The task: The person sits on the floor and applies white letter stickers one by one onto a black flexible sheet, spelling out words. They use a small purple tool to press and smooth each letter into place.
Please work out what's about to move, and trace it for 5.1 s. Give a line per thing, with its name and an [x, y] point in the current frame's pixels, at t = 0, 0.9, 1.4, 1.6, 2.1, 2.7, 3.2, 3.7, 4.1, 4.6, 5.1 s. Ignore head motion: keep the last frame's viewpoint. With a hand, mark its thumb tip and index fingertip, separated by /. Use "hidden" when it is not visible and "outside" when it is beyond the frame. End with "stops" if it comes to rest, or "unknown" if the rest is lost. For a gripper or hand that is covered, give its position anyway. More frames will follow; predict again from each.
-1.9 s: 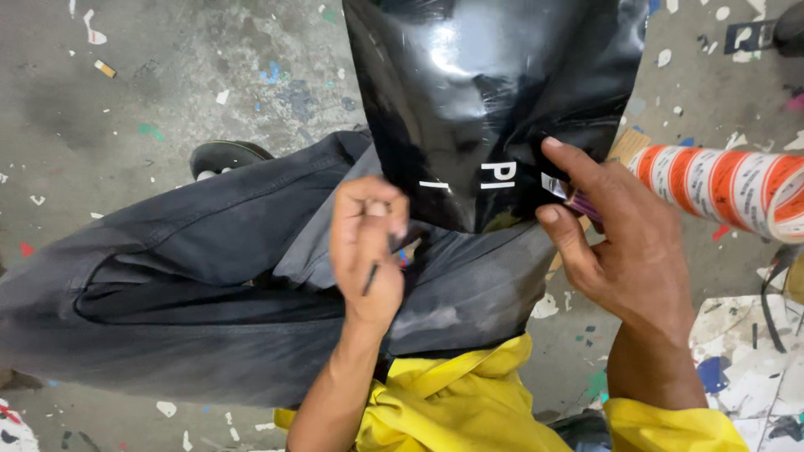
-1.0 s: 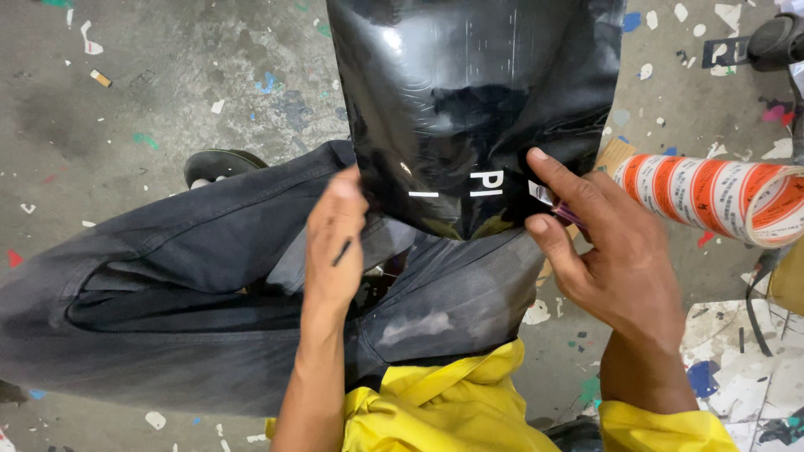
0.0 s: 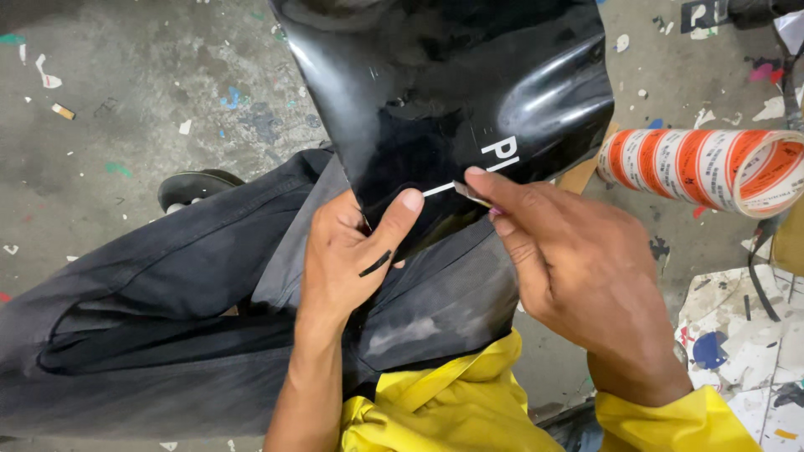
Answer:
glossy black vinyl sheet: [450, 98] [453, 112] [456, 115] [456, 116] [454, 115] [452, 112] [446, 108] [448, 108] [442, 102] [434, 106] [436, 115]
purple utility knife: [495, 210] [480, 211] [500, 209] [508, 208] [512, 201] [476, 208] [475, 203] [502, 206] [463, 193] [454, 181] [496, 188]
left hand: [408, 200]/[413, 210] [407, 206]/[415, 222] [410, 206]/[418, 223] [411, 205]/[418, 218] [412, 204]/[413, 222] [406, 195]/[391, 187] [419, 187]/[414, 168] [421, 185]/[416, 176] [417, 188]/[413, 171] [413, 182]/[407, 167] [411, 181]/[401, 173]
right hand: [497, 214]/[476, 171] [497, 225]/[462, 177] [501, 232]/[454, 170] [497, 235]/[446, 174] [485, 219]/[449, 177] [483, 219]/[452, 176] [486, 220]/[458, 167] [454, 196]/[463, 166] [449, 187]/[439, 167] [445, 185]/[440, 167] [484, 210]/[501, 172]

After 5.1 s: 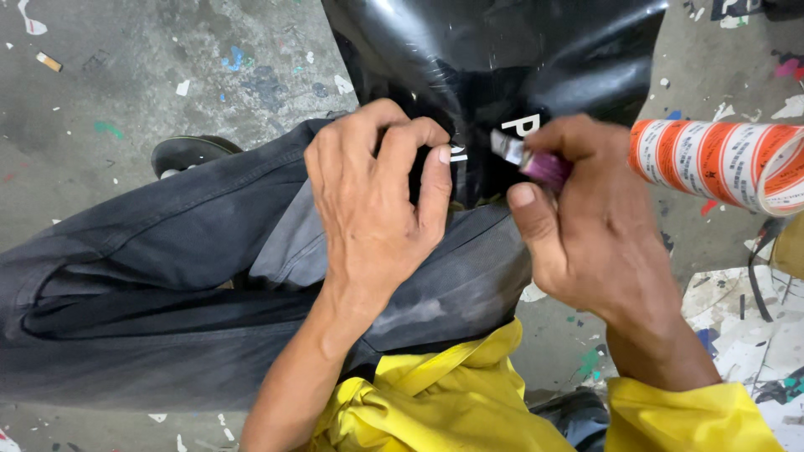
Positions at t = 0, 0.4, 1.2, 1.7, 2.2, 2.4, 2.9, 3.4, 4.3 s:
glossy black vinyl sheet: [492, 73] [498, 76] [500, 75] [489, 73] [471, 48] [471, 48] [471, 48] [466, 50] [492, 49]
purple utility knife: [538, 163] [499, 176] [499, 172] [501, 184] [514, 264] [579, 290] [472, 354] [654, 189] [598, 165]
small black vinyl scraps: hidden hidden [445, 230] [336, 255] [401, 337] [394, 335] [367, 315] [365, 259] hidden
left hand: [444, 150]/[435, 141] [446, 153]/[437, 144] [430, 140]/[426, 134] [335, 164]/[339, 151] [413, 230]/[405, 219] [416, 227]/[393, 185] [367, 197]/[329, 153] [400, 178]/[318, 107] [447, 203]/[439, 148]
right hand: [520, 186]/[546, 145] [509, 203]/[510, 169] [498, 188]/[500, 162] [479, 207]/[466, 132] [425, 246]/[442, 212] [506, 217]/[521, 209] [430, 335]/[404, 270] [587, 161]/[606, 146] [589, 183]/[618, 107]

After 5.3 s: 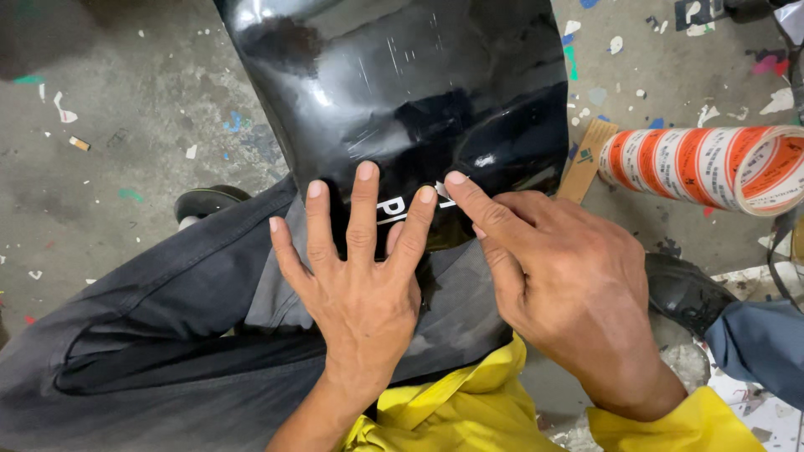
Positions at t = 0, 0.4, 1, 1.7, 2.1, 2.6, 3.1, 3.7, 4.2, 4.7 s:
glossy black vinyl sheet: [408, 107] [409, 110] [410, 108] [410, 111] [410, 105] [421, 98] [417, 99] [417, 105] [438, 115] [431, 112]
purple utility knife: [471, 207] [499, 213] [499, 212] [484, 203] [488, 199] [503, 189] [490, 195] [476, 179] [502, 217] [487, 222]
left hand: [400, 226]/[426, 188] [401, 226]/[426, 184] [401, 225]/[426, 184] [441, 203]/[423, 182] [441, 180]/[438, 161] [441, 183]/[433, 169] [439, 190]/[431, 177] [439, 185]/[429, 168] [442, 191]/[432, 177] [441, 189]/[433, 176]
right hand: [488, 233]/[454, 176] [484, 240]/[443, 180] [471, 226]/[443, 177] [490, 215]/[464, 168] [494, 208]/[469, 164] [499, 194]/[488, 152] [458, 186]/[465, 163] [455, 174]/[460, 157] [507, 236]/[499, 185] [492, 235]/[480, 186]

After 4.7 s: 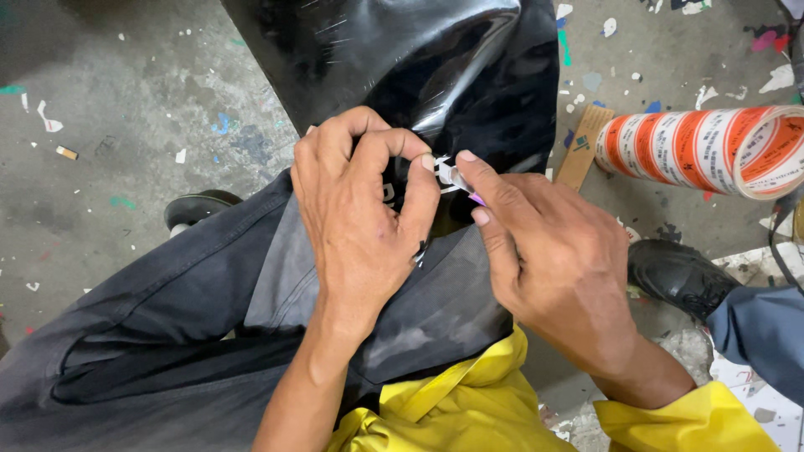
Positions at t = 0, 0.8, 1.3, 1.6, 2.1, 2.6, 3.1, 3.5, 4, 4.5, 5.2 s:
glossy black vinyl sheet: [410, 83] [417, 75] [425, 78] [425, 78] [413, 89] [391, 100] [362, 88] [379, 83] [379, 101] [393, 106] [400, 118]
purple utility knife: [475, 196] [484, 196] [565, 230] [477, 274] [421, 367] [478, 275] [545, 298] [401, 354] [501, 308] [465, 220] [427, 224]
small black vinyl scraps: [420, 255] [412, 252] [356, 303] [362, 320] [367, 304] [328, 294] [332, 316] [340, 314] [350, 311] [353, 312] [357, 309]
left hand: [428, 165]/[419, 152] [415, 163]/[408, 151] [393, 208]/[388, 196] [406, 224]/[399, 212] [398, 209]/[380, 178] [316, 202]/[302, 169] [337, 224]/[244, 167] [355, 218]/[282, 163] [365, 233]/[278, 166] [362, 228]/[335, 181] [364, 225]/[351, 190]
right hand: [481, 209]/[465, 159] [481, 211]/[470, 151] [478, 214]/[504, 152] [421, 256]/[425, 209] [407, 320]/[381, 291] [435, 235]/[431, 207] [475, 245]/[485, 227] [369, 321]/[340, 302] [432, 265]/[443, 226] [458, 228]/[445, 179] [438, 250]/[402, 187]

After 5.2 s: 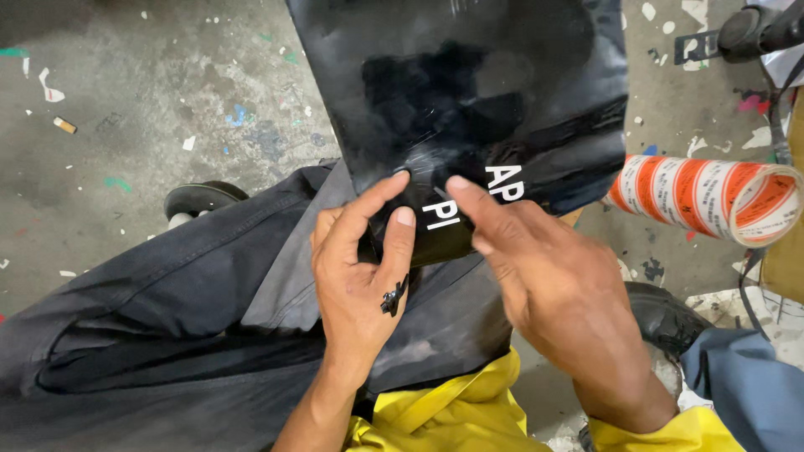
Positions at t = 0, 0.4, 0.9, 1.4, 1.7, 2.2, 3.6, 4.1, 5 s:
purple utility knife: [475, 220] [461, 227] [454, 220] [476, 226] [488, 233] [488, 232] [481, 229] [506, 225] [504, 224]
small black vinyl scraps: [393, 298] [396, 296] [397, 294] [392, 292] [394, 292] [395, 289] hidden [421, 292] [427, 285]
left hand: [408, 216]/[400, 181] [417, 215]/[400, 170] [416, 213]/[398, 170] [414, 214]/[394, 171] [415, 215]/[396, 174] [415, 212]/[394, 171] [437, 212]/[437, 190] [431, 202]/[430, 190] [430, 200]/[432, 199]
right hand: [480, 247]/[458, 181] [472, 253]/[447, 201] [473, 254]/[444, 196] [475, 256]/[445, 195] [478, 260]/[444, 194] [471, 258]/[440, 189] [485, 237]/[464, 186] [494, 229]/[489, 176] [497, 225]/[485, 185]

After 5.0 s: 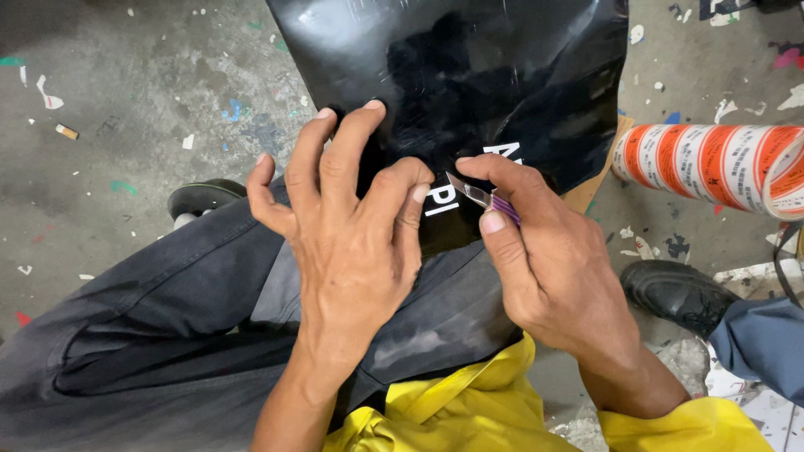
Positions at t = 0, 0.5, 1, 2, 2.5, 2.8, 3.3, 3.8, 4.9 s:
purple utility knife: [499, 206] [498, 205] [496, 202] [496, 210] [476, 210] [476, 211] [478, 219] [493, 218] [558, 198]
small black vinyl scraps: [419, 274] [422, 270] [422, 266] [422, 259] [409, 289] [415, 278] [425, 260] [338, 319] [275, 276]
left hand: [418, 184]/[420, 183] [421, 177]/[412, 169] [423, 180]/[433, 172] [418, 163]/[416, 159] [427, 193]/[422, 162] [424, 183]/[417, 174] [415, 170]/[407, 156] [310, 207]/[300, 204] [250, 204]/[286, 240]
right hand: [490, 208]/[477, 164] [489, 208]/[471, 168] [489, 209]/[469, 172] [481, 214]/[472, 168] [481, 219]/[455, 161] [484, 223]/[458, 159] [481, 225]/[456, 162] [489, 225]/[472, 163] [555, 212]/[547, 146]

